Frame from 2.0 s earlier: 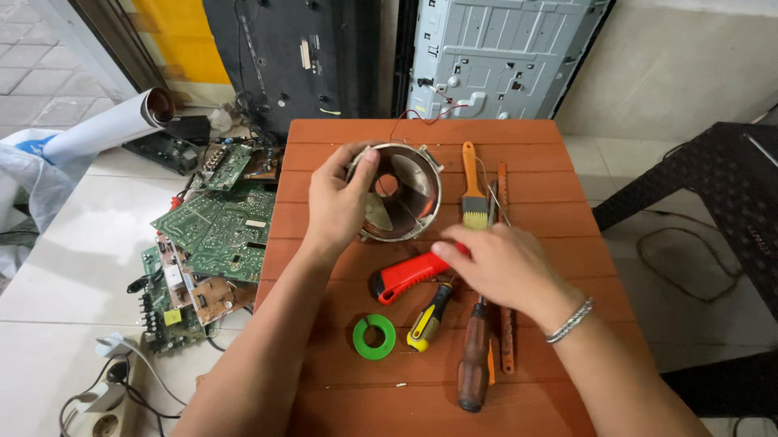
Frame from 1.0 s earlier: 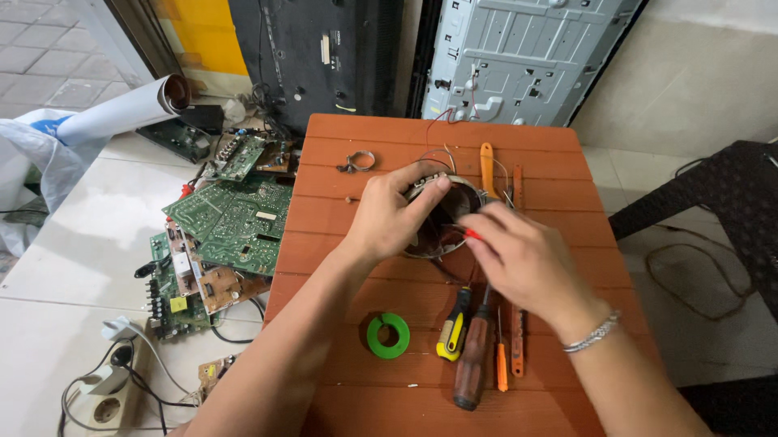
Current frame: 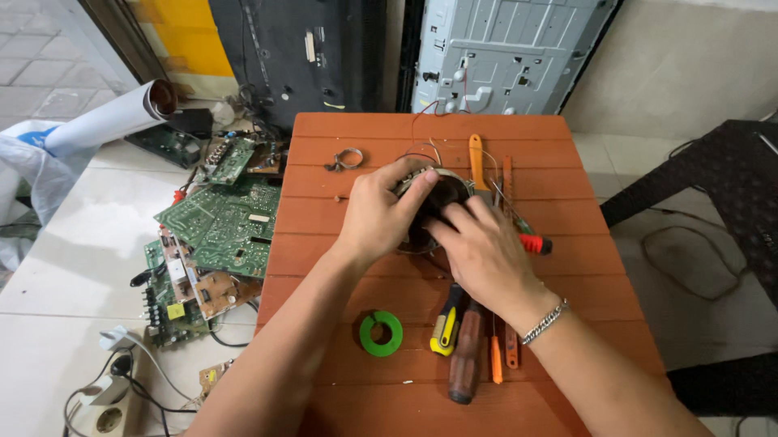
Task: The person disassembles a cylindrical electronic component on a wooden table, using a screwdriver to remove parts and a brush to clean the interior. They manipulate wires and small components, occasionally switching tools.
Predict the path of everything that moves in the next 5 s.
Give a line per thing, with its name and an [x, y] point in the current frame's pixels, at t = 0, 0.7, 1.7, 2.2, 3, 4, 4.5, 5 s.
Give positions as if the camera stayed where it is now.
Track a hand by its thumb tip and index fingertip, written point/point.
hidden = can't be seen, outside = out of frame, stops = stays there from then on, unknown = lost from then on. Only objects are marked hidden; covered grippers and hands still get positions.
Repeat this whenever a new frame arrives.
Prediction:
red utility knife: [506, 237] [502, 250] [502, 256] [501, 257] [516, 226] [513, 214] [508, 215] [506, 223]
right hand: [444, 237]/[432, 233] [453, 237]/[451, 231] [448, 250]/[443, 242] [448, 247]/[439, 240] [462, 222]/[449, 227] [456, 234]/[448, 238] [455, 237]/[442, 234] [452, 239]/[441, 235]

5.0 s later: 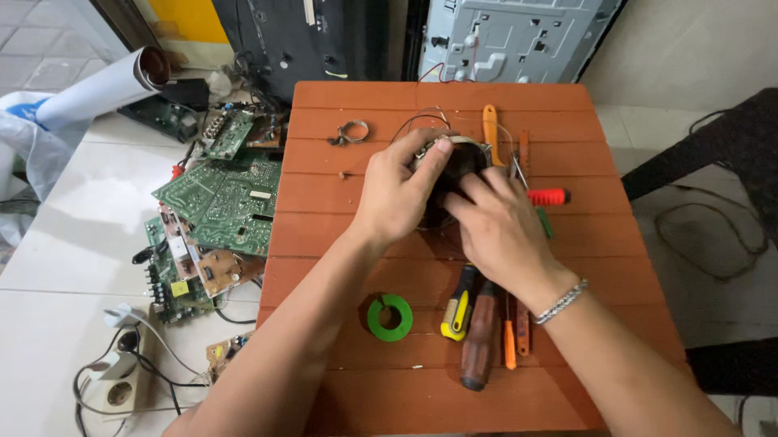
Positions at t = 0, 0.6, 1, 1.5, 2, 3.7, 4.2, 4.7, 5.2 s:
red utility knife: [523, 198] [519, 208] [517, 204] [521, 191] [522, 185] [518, 204] [514, 206] [507, 232] [508, 233]
left hand: [446, 144]/[453, 135] [445, 155]/[453, 150] [438, 151]/[406, 169] stops
right hand: [465, 214]/[453, 211] [467, 218]/[454, 213] [465, 204]/[446, 196] [467, 209]/[455, 205] [467, 209]/[451, 202] [466, 214]/[455, 204] [467, 207]/[457, 206] [465, 214]/[461, 212] [465, 215]/[465, 215]

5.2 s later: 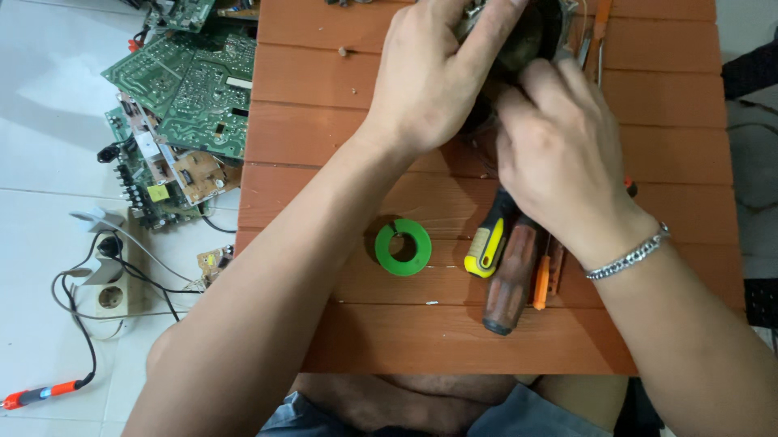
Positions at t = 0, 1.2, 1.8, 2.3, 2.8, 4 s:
left hand: outside/[476, 40] outside/[508, 17] outside outside outside outside
right hand: [512, 120]/[513, 119] [507, 118]/[488, 102] [505, 119]/[513, 117] [502, 116]/[509, 116] [499, 119]/[505, 115] [498, 108]/[514, 105]

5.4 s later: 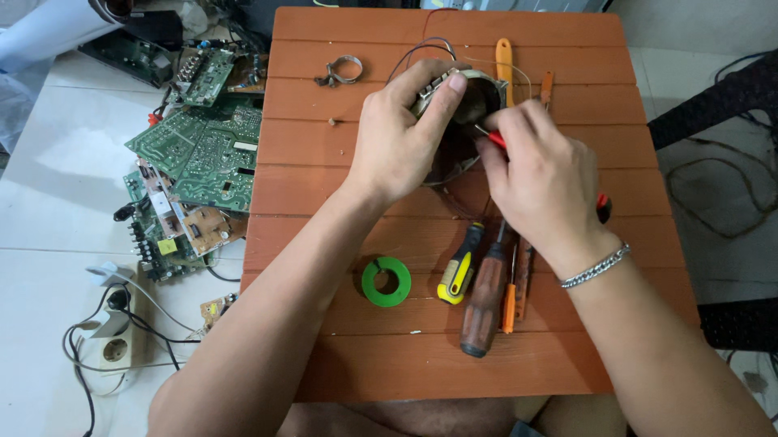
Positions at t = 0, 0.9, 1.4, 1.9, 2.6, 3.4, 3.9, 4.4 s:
red utility knife: [546, 174] [530, 183] [544, 160] [543, 164] [540, 175] [528, 190] [535, 183] [535, 177]
left hand: [458, 80]/[465, 79] [436, 70]/[468, 76] [442, 64]/[468, 58] stops
right hand: [484, 140]/[496, 132] [473, 154]/[481, 144] [474, 142]/[475, 145] [472, 144]/[473, 148] [474, 151]/[475, 157] [468, 159]/[475, 157] [472, 154]/[477, 147] [470, 154]/[472, 148]

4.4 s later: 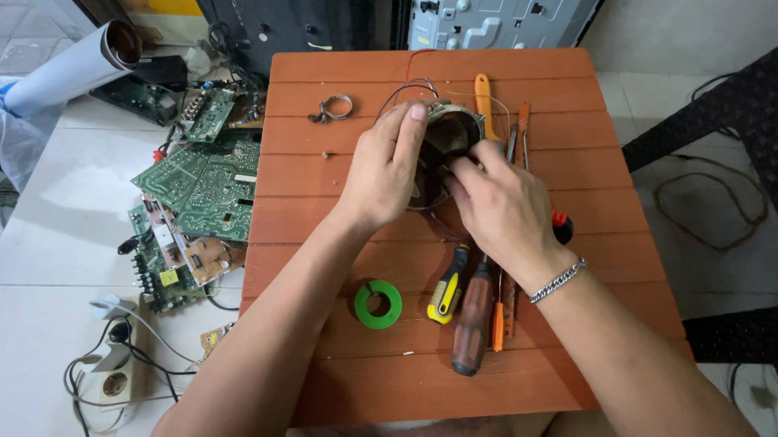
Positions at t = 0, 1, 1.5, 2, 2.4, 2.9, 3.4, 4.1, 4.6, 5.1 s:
red utility knife: [515, 200] [512, 214] [513, 216] [511, 213] [511, 216] [510, 219] [508, 217] [508, 211] [501, 214] [507, 211]

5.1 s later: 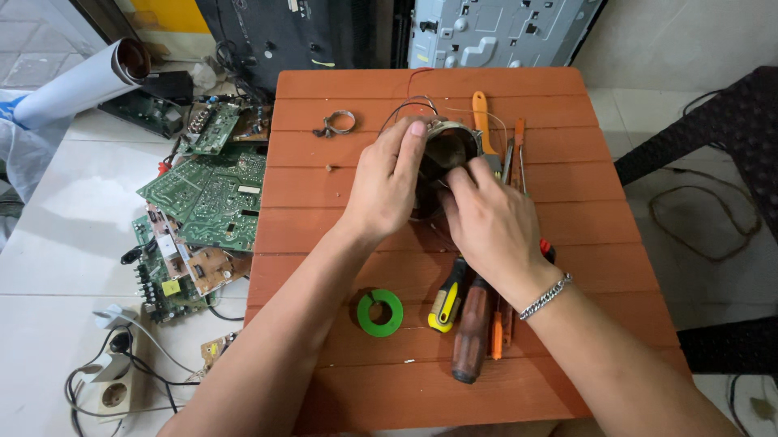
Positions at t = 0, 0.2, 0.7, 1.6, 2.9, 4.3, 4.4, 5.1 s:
red utility knife: [503, 222] [502, 221] [512, 215] [505, 220] [521, 208] [545, 191] [545, 191] [540, 200]
left hand: [419, 125]/[438, 117] [419, 124]/[439, 116] [418, 123]/[438, 119] [417, 125]/[436, 117] [420, 124]/[440, 115] [416, 166]/[438, 114] stops
right hand: [449, 198]/[453, 187] [446, 200]/[452, 190] [452, 197]/[460, 189] [452, 198]/[454, 189] [469, 184]/[470, 174] [489, 166]/[490, 155] [488, 167]/[489, 156] [482, 177]/[482, 172]

